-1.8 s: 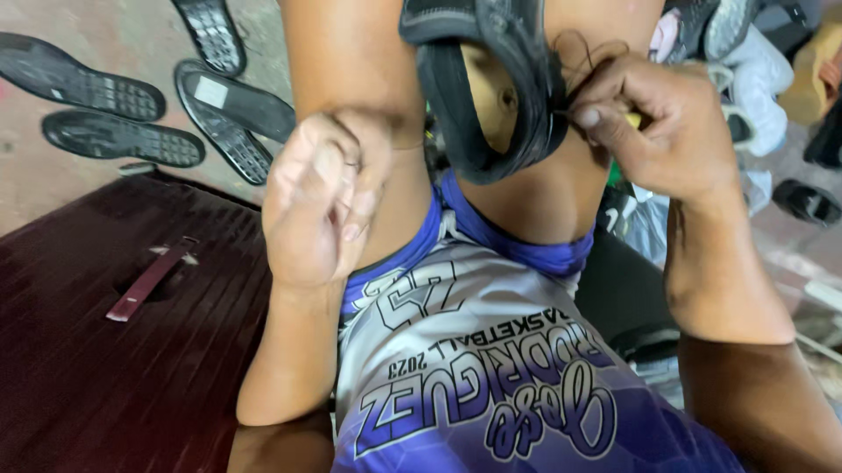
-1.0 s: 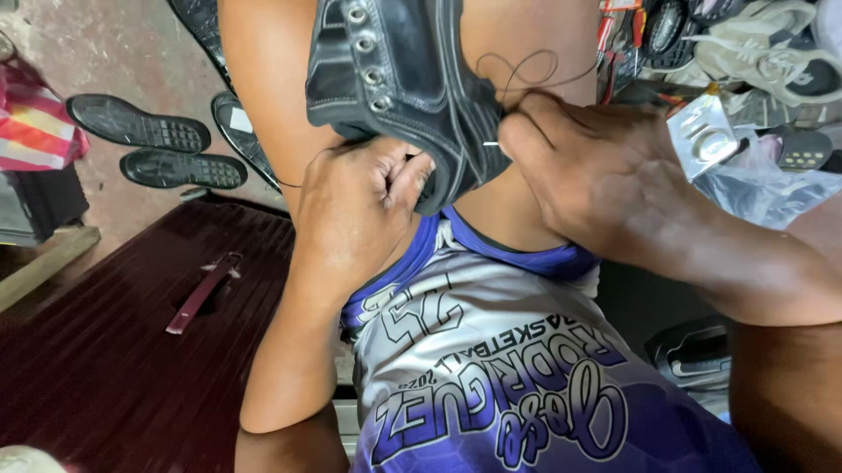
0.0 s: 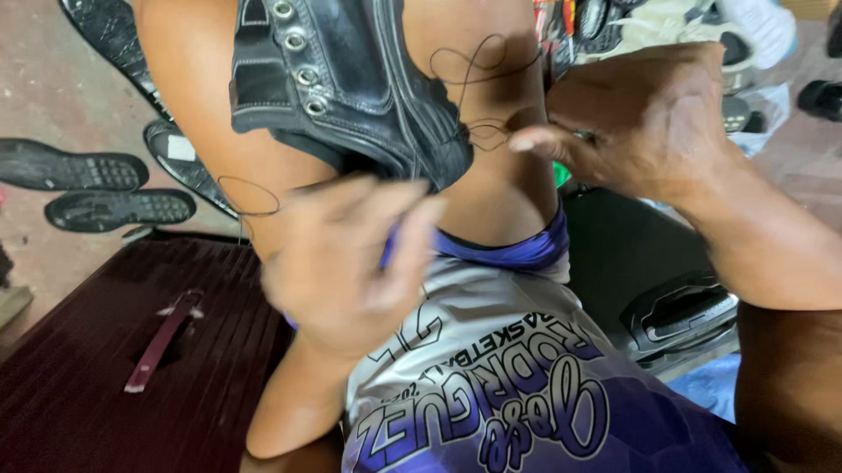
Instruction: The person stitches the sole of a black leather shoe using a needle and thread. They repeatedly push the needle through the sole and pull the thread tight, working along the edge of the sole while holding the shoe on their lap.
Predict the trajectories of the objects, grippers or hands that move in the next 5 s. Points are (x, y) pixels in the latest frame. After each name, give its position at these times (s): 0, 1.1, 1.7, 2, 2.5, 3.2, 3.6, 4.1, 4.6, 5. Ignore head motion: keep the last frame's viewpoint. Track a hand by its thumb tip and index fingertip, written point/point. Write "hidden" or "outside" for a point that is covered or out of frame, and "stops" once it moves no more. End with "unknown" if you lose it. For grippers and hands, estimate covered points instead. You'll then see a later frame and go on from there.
black leather shoe: (345, 76) (345, 51) (327, 21) (322, 20) (339, 53) (361, 65) (348, 74) (346, 89) (353, 83) outside
stitching awl with yellow handle: (568, 133) (591, 175) (518, 174) (492, 174) (519, 165) (484, 154) (492, 144) (519, 132) (491, 127) (467, 122)
black thread: (480, 72) (507, 196) (505, 95) (496, 95) (253, 216) (292, 190) (231, 189) (235, 195) (247, 196) (256, 186)
left hand: (423, 184)/(396, 173) (461, 203)/(453, 111) (477, 209)/(404, 73) (467, 205)/(402, 73) (368, 181)/(355, 175) (75, 207)/(111, 271) (364, 174)/(355, 145) (372, 170)/(362, 191) (393, 185)/(385, 166) (403, 186)/(398, 180)
right hand: (528, 146)/(580, 123) (539, 207)/(535, 195) unknown

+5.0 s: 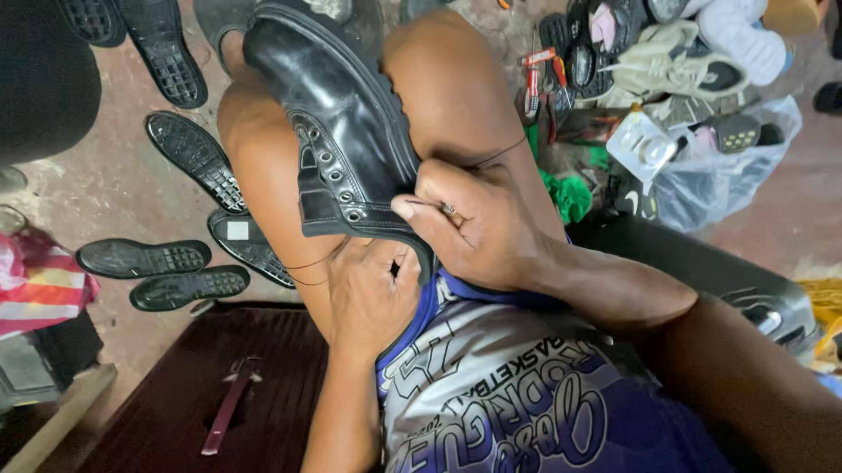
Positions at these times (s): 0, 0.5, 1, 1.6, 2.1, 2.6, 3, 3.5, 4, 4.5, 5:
black leather shoe: (339, 125) (353, 149) (383, 185) (384, 195) (382, 198) (385, 204) (421, 195) (403, 186) (386, 198) (389, 195) (382, 197)
stitching awl with yellow handle: (447, 209) hidden hidden (468, 230) (491, 219) (514, 208) (532, 199) (526, 201) (461, 228) (533, 191) (600, 157)
black thread: (309, 269) (399, 214) (497, 154) (495, 158) (315, 273) (310, 277) (336, 291) (489, 155) (495, 155) (494, 157) (504, 168)
left hand: (415, 252)/(411, 247) (409, 248)/(388, 205) (418, 241)/(416, 225) (421, 241)/(418, 226) (427, 238)/(405, 258) (393, 246)/(388, 260) (312, 302)/(294, 291) (359, 282)/(369, 275) (410, 242)/(398, 257) (423, 242)/(411, 247) (413, 251)/(400, 249)
right hand: (402, 201)/(440, 214) (433, 174)/(449, 188) (543, 210)/(525, 199) (515, 236)/(482, 223) (496, 243)/(463, 227) (477, 228)/(480, 231) (505, 207)/(507, 196) (498, 209)/(499, 199) (480, 230)/(483, 230) (478, 221)/(498, 216) (543, 172)/(594, 161)

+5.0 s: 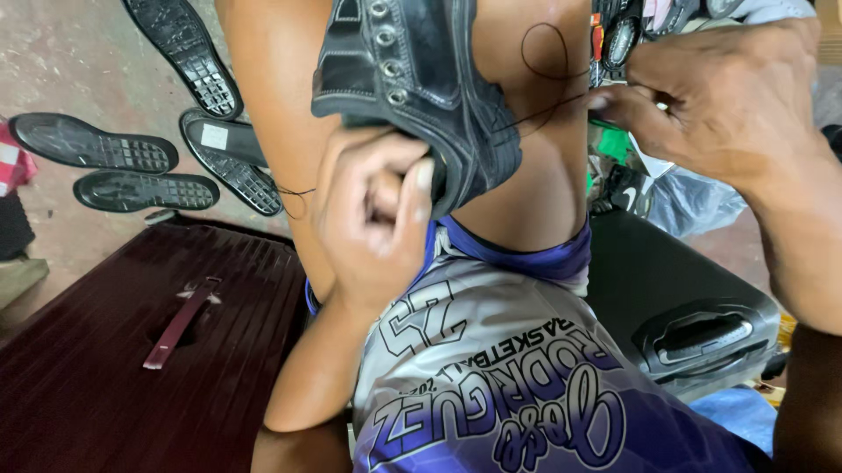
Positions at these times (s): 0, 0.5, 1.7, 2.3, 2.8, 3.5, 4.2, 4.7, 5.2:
black leather shoe: (410, 85) (408, 68) (422, 52) (416, 49) (411, 90) (410, 93) (406, 73) outside outside
stitching awl with yellow handle: (655, 104) hidden hidden hidden (514, 168) (524, 164) (546, 151) (519, 133) (487, 111)
black thread: (542, 99) (546, 85) (544, 75) (575, 61) (565, 74) (308, 181) (321, 177) (621, 74) (614, 75)
left hand: (431, 162)/(420, 154) (516, 169)/(527, 146) (521, 189)/(482, 66) (479, 191)/(464, 146) (359, 176)/(324, 240) (432, 172)/(421, 142) (427, 185)/(417, 172) (412, 147)/(397, 149) (433, 98)/(414, 54)
right hand: (586, 111)/(645, 109) (535, 189)/(561, 145) (695, 21)/(689, 17) (525, 159)/(515, 118) (439, 214)/(479, 123) (470, 216)/(504, 99) (524, 166)/(539, 151) (463, 122)/(477, 125) (452, 104)/(462, 118)

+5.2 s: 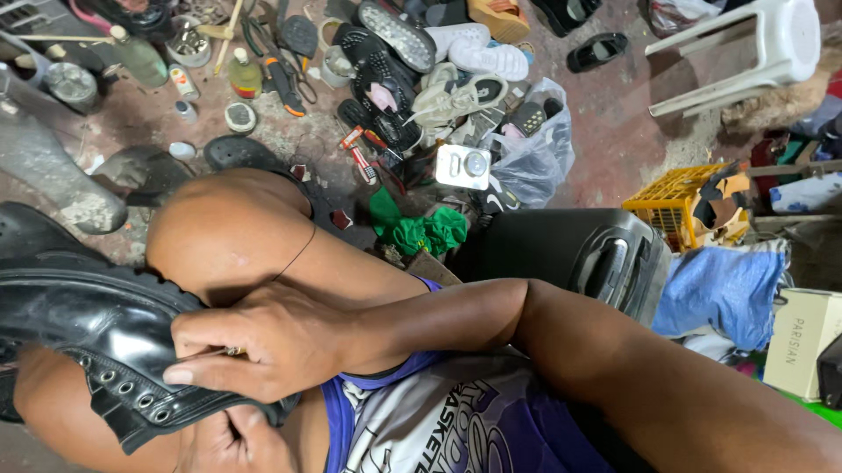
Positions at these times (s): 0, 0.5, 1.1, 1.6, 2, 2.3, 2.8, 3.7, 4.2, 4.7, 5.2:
black leather shoe: (99, 335) (202, 333) (203, 358) (197, 362) (216, 359) (235, 339) (215, 353) (193, 347) (205, 361) (201, 376) (184, 351)
stitching awl with yellow handle: (226, 352) (416, 235) (347, 330) (326, 325) (310, 322) (325, 290) (328, 299) (284, 340) (283, 345) (376, 237) hidden
black thread: (297, 254) (317, 278) (311, 283) (297, 300) (231, 438) outside outside outside outside (319, 281) (313, 279)
left hand: (190, 370)/(167, 344) (269, 376)/(269, 386) (268, 377)/(260, 378) (262, 377)/(256, 414) outside outside outside (266, 393)/(259, 374) (264, 392)/(264, 402) (240, 410)/(229, 403) (312, 346)/(300, 337)
right hand: (186, 382)/(215, 369) (384, 233)/(369, 234) (320, 336)/(286, 340) (303, 356)/(272, 358) (299, 334)/(304, 320) (309, 311)/(308, 302) (301, 322)/(303, 313) (332, 325)/(294, 329) (296, 345)/(298, 327) (349, 270)/(374, 237) (344, 342)/(346, 297)

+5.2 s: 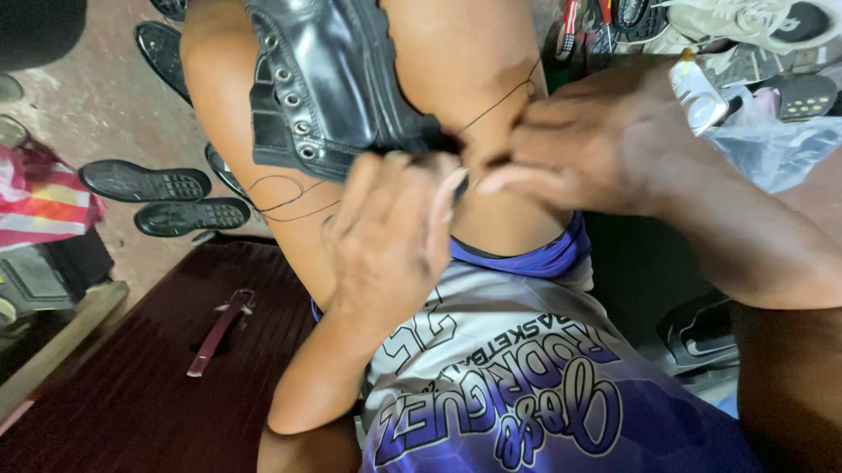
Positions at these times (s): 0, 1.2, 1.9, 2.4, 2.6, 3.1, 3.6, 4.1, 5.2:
black leather shoe: (335, 89) (310, 92) (320, 60) (328, 49) (326, 54) (355, 84) (348, 66) (284, 6) (352, 63)
stitching awl with yellow handle: hidden hidden hidden hidden (462, 151) (529, 154) (548, 133) (325, 118) (575, 134)
black thread: (497, 105) (484, 128) (519, 100) (315, 190) (317, 185) (276, 199) (266, 190) (523, 63) (475, 120)
left hand: (449, 177)/(449, 159) (450, 197)/(344, 103) (359, 195)/(357, 197) (282, 158)/(277, 158) (266, 191)/(257, 186) (379, 176)/(366, 192) (374, 181)/(369, 191) (364, 160)/(358, 170) (393, 161)/(379, 163)
right hand: (474, 196)/(508, 151) (689, 59)/(694, 21) (425, 243)/(421, 141) (397, 213)/(405, 112) (405, 212)/(413, 114) (453, 213)/(474, 65) (494, 139)/(497, 138) (312, 131)/(349, 130) (540, 127)/(524, 101)

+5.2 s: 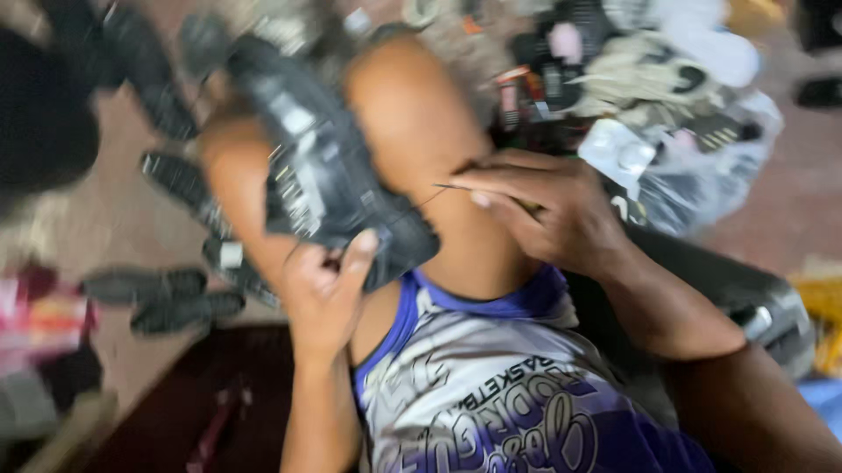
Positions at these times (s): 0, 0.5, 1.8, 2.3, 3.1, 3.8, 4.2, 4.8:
black leather shoe: (322, 168) (334, 188) (350, 201) (367, 189) (310, 172) (310, 167) (312, 150) (337, 181)
stitching awl with yellow handle: (507, 197) (398, 219) (448, 195) (457, 180) (386, 176) (375, 199) (390, 196) (413, 191)
black thread: (432, 197) (461, 170) (308, 276) (252, 286) (465, 153) (460, 159) (403, 193) (261, 279)
left hand: (367, 241)/(356, 245) (371, 243)/(367, 245) (236, 294)/(249, 300) (338, 279)/(318, 278) (338, 234)/(333, 200) (337, 248)/(346, 239) (353, 252)/(350, 261) (358, 239)/(358, 241)
right hand: (478, 196)/(460, 178) (434, 227)/(399, 211) (423, 202)/(427, 194) (428, 191)/(435, 186) (423, 234)/(391, 214) (411, 234)/(390, 206) (419, 222)/(407, 194) (412, 204)/(449, 179)

